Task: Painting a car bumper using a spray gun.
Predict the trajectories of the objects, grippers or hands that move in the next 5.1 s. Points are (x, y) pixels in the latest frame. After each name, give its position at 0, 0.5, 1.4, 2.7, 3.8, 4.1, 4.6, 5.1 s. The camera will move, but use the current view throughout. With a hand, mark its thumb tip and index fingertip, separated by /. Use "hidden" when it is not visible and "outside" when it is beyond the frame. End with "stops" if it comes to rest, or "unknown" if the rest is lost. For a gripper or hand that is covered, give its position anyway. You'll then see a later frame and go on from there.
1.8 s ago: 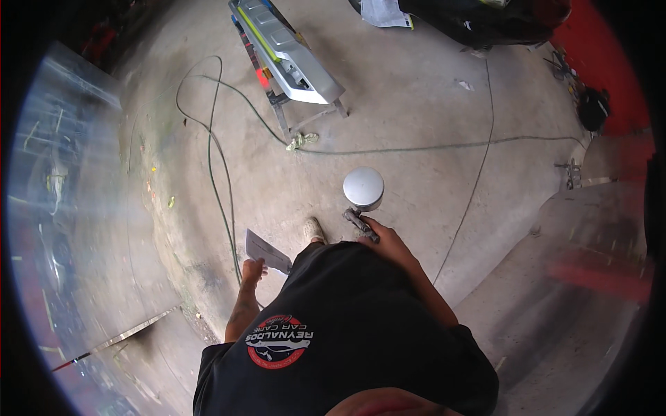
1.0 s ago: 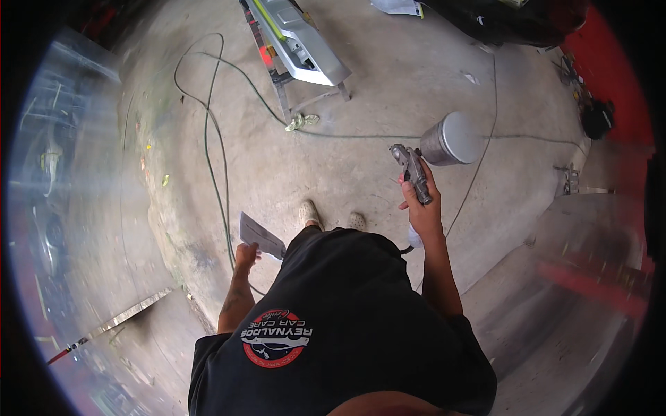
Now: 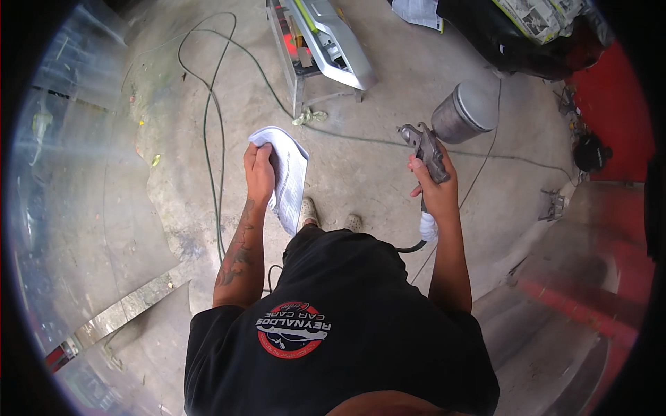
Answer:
metal spray gun with paint cup: (432, 141) (431, 129) (423, 120) (418, 123) (433, 88) (433, 87) (404, 115) (414, 74)
folded white paper sheet: (287, 174) (362, 228) (364, 225) (369, 231) (385, 220) (387, 222) (317, 200) (252, 265)
green air hose: (409, 250) (395, 247) (394, 241) (398, 248) (410, 246) (417, 241) (405, 251) (381, 218)
left hand: (265, 140)/(275, 136) (406, 196)/(414, 192) (403, 195)/(410, 195) (403, 200)/(409, 199) (426, 178)/(433, 182) (429, 179)/(435, 179) (322, 162)/(327, 163) (242, 243)/(245, 248)
right hand: (415, 159)/(425, 134) (409, 143)/(415, 131) (401, 133)/(409, 122) (397, 140)/(405, 128) (411, 111)/(418, 102) (411, 108)/(421, 98) (387, 143)/(396, 115) (400, 103)/(410, 69)

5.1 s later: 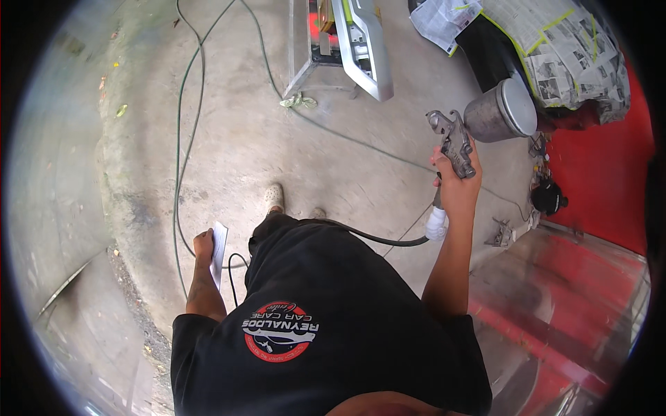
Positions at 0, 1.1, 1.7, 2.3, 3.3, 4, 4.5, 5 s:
metal spray gun with paint cup: (462, 133) outside outside outside (442, 25) (451, 33) (436, 69) (414, 92)
folded white paper sheet: (219, 251) (239, 240) (194, 221) (195, 217) (188, 218) (167, 189) (168, 186) (165, 174)
green air hose: (385, 240) (368, 93) (350, 85) (349, 109) (349, 123) (347, 119) (342, 155) (334, 162)
left hand: (210, 226)/(211, 231) (219, 215)/(223, 218) (176, 195)/(181, 199) (182, 189)/(185, 194) (180, 188)/(184, 193) (167, 154)/(170, 159) (170, 154)/(171, 161) (169, 143)/(171, 149)
right hand: (442, 154)/(457, 125) outside outside (384, 1)/outside (420, 35)/(428, 35) (432, 39)/(437, 40) (411, 75)/(423, 72) (386, 102)/(408, 88)

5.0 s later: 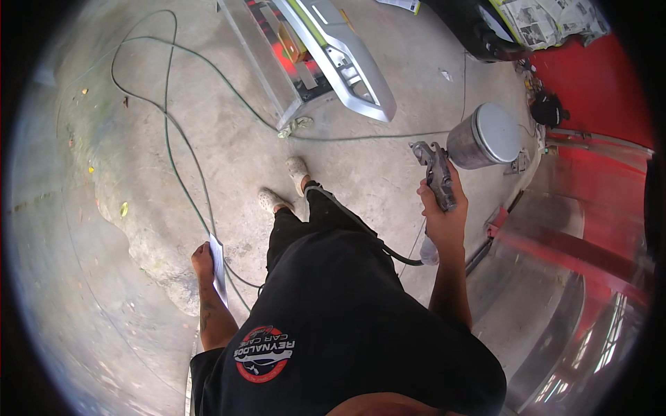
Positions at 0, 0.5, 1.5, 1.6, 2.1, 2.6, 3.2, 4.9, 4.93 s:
metal spray gun with paint cup: (445, 164) (473, 167) (515, 166) (511, 167) (501, 179) (504, 161) (498, 123) (495, 98) (496, 95)
folded white paper sheet: (219, 267) (213, 267) (290, 293) (288, 290) (293, 274) (296, 281) hidden (384, 268) (385, 267)
green air hose: (401, 258) (416, 254) (476, 237) (476, 240) (483, 242) (483, 232) (474, 210) (512, 156) (512, 155)
left hand: (206, 239)/(209, 241) (201, 239)/(205, 242) (285, 278)/(280, 282) (281, 267)/(277, 271) (286, 246)/(281, 247) (288, 259)/(282, 263) unknown
right hand: (424, 184)/(438, 157) (453, 185)/(466, 157) (508, 175)/(506, 168) (503, 178)/(501, 172) (495, 193)/(493, 184) (498, 175)/(495, 167) (489, 136)/(486, 129) (499, 112)/(490, 100) (499, 109)/(491, 97)

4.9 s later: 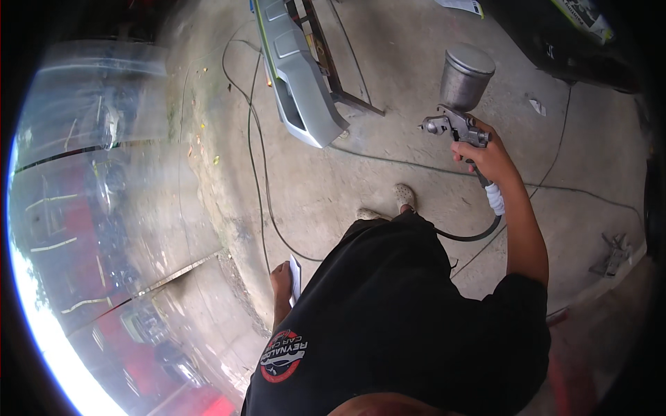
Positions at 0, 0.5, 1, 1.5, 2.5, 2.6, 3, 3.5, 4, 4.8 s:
metal spray gun with paint cup: (459, 118) (421, 97) (366, 23) outside outside outside outside outside outside outside
folded white paper sheet: (296, 279) (312, 284) (329, 281) (332, 265) (332, 203) (332, 210) (339, 211) (341, 162) (376, 114) (312, 32)
green air hose: (468, 238) (458, 225) (415, 176) (403, 147) (371, 11) (363, 6) outside outside outside outside
left hand: (287, 261)/(290, 262) (304, 273)/(304, 274) (318, 270)/(320, 271) (320, 250)/(323, 252) (318, 188)/(321, 194) (318, 196)/(322, 202) (323, 199)/(327, 205) (313, 147)/(317, 153) (348, 101)/(351, 107) (293, 25)/(297, 29)
right hand: (458, 145)/(451, 121) (421, 125)/(411, 97) (362, 45)/(357, 28) (352, 21)/(348, 2) outside outside outside outside outside outside

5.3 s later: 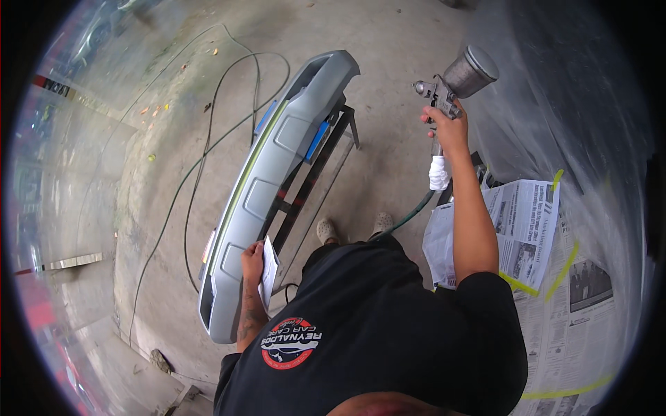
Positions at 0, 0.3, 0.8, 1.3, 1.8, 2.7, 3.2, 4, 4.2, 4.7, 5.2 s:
metal spray gun with paint cup: (445, 95) (426, 105) (460, 112) (464, 100) (462, 87) (442, 15) outside outside (445, 11) (452, 42) (458, 53)
folded white paper sheet: (268, 268) (278, 261) (323, 260) (331, 266) (324, 227) (327, 205) (406, 178) (421, 192) (428, 194) (433, 196) (438, 202)
green air hose: (409, 216) (444, 213) (484, 186) (480, 174) (484, 152) (467, 87) (455, 46) (484, 51) (494, 58) (481, 60) (473, 69)
left hand: (261, 240)/(264, 241) (268, 231)/(270, 232) (311, 229)/(310, 230) (318, 239)/(317, 242) (316, 198)/(314, 202) (313, 176)/(312, 181) (376, 158)/(374, 162) (394, 174)/(393, 177) (403, 179)/(402, 183) (412, 185)/(411, 191) (418, 194)/(418, 198)
right hand: (428, 105)/(431, 96) (426, 123)/(421, 111) (460, 127)/(452, 109) (462, 116)/(454, 99) (465, 98)/(457, 84) (440, 23)/(435, 20) outside (434, 0)/(429, 0) (451, 20)/(441, 16) (461, 52)/(448, 39) (464, 61)/(453, 49)

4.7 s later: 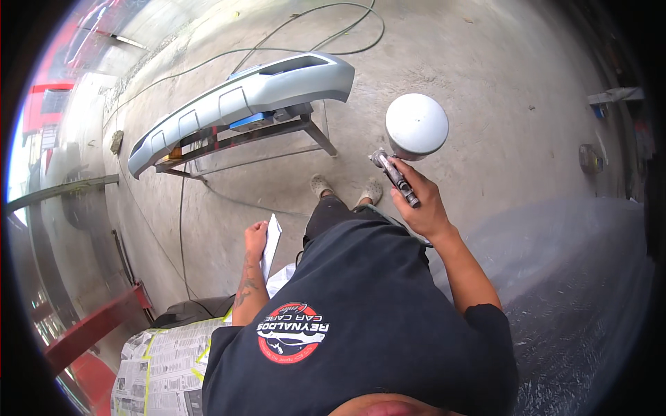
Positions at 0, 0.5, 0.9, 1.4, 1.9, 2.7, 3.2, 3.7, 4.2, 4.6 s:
metal spray gun with paint cup: (399, 164) (401, 185) (437, 179) (391, 139) (312, 162) (301, 154) (294, 164) (335, 110) (292, 147) (276, 131)
green air hose: (401, 224) (385, 217) (431, 258) (396, 235) (341, 243) (322, 241) (320, 245) (335, 241) (323, 242) (304, 238)
left hand: (265, 219)/(267, 221) (265, 229)/(267, 231) (268, 231)/(269, 234) (268, 231)/(271, 234) (256, 236)/(260, 238) (252, 232)/(256, 234) (252, 232)/(256, 235) (252, 231)/(256, 234) (253, 236)/(257, 239) (249, 238)/(254, 240)
right hand: (396, 187)/(394, 156) (399, 200)/(396, 174) (427, 199)/(431, 172) (380, 164)/(382, 133) (304, 180)/(295, 149) (297, 177)/(291, 147) (293, 186)/(284, 157) (320, 136)/(330, 99) (289, 173)/(287, 142) (273, 159)/(272, 123)

